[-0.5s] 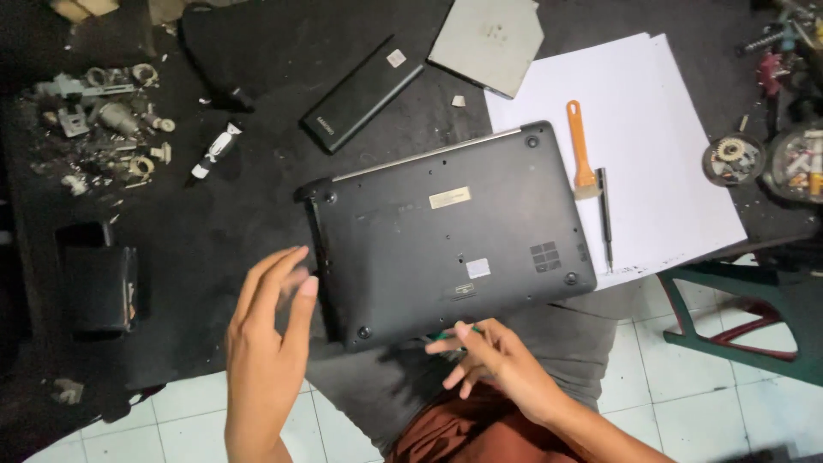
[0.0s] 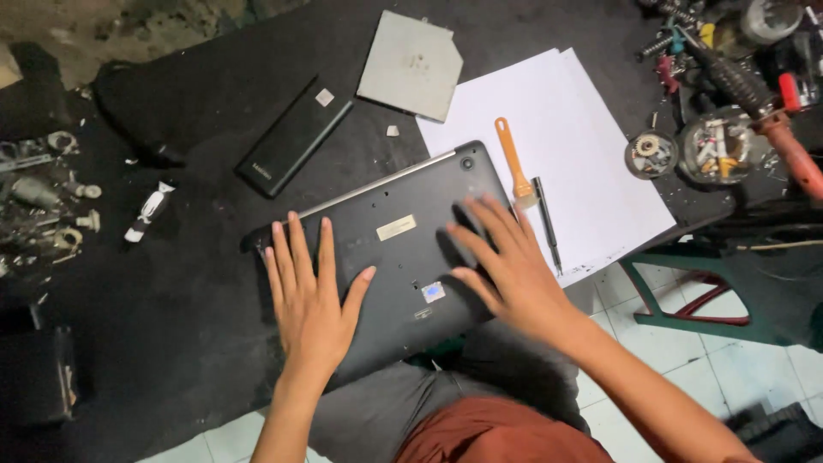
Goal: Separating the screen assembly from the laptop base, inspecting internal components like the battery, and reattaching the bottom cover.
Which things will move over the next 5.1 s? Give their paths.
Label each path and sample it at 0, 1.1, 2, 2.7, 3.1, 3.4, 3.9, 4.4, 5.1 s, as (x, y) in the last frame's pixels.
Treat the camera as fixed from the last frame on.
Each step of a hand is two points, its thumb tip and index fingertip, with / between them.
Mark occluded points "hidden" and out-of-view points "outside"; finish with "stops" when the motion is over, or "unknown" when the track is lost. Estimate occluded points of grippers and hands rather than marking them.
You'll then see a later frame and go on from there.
black precision screwdriver: (547, 224) (547, 224) (547, 224) (547, 224) (547, 224) (547, 224) (547, 224) (547, 224) (562, 206)
left hand: (369, 273)/(323, 221) (362, 260)/(322, 222) (356, 256)/(326, 221) (352, 258)/(327, 221) (351, 256)/(324, 220) (353, 256)/(324, 221) (353, 256)/(324, 221) (345, 318)/(286, 231) (343, 325)/(287, 238)
right hand: (447, 275)/(442, 233) (445, 261)/(442, 206) (446, 260)/(443, 208) (449, 259)/(448, 207) (446, 259)/(445, 211) (446, 258)/(446, 210) (447, 260)/(447, 213) (568, 210)/(571, 206) (564, 210)/(575, 215)

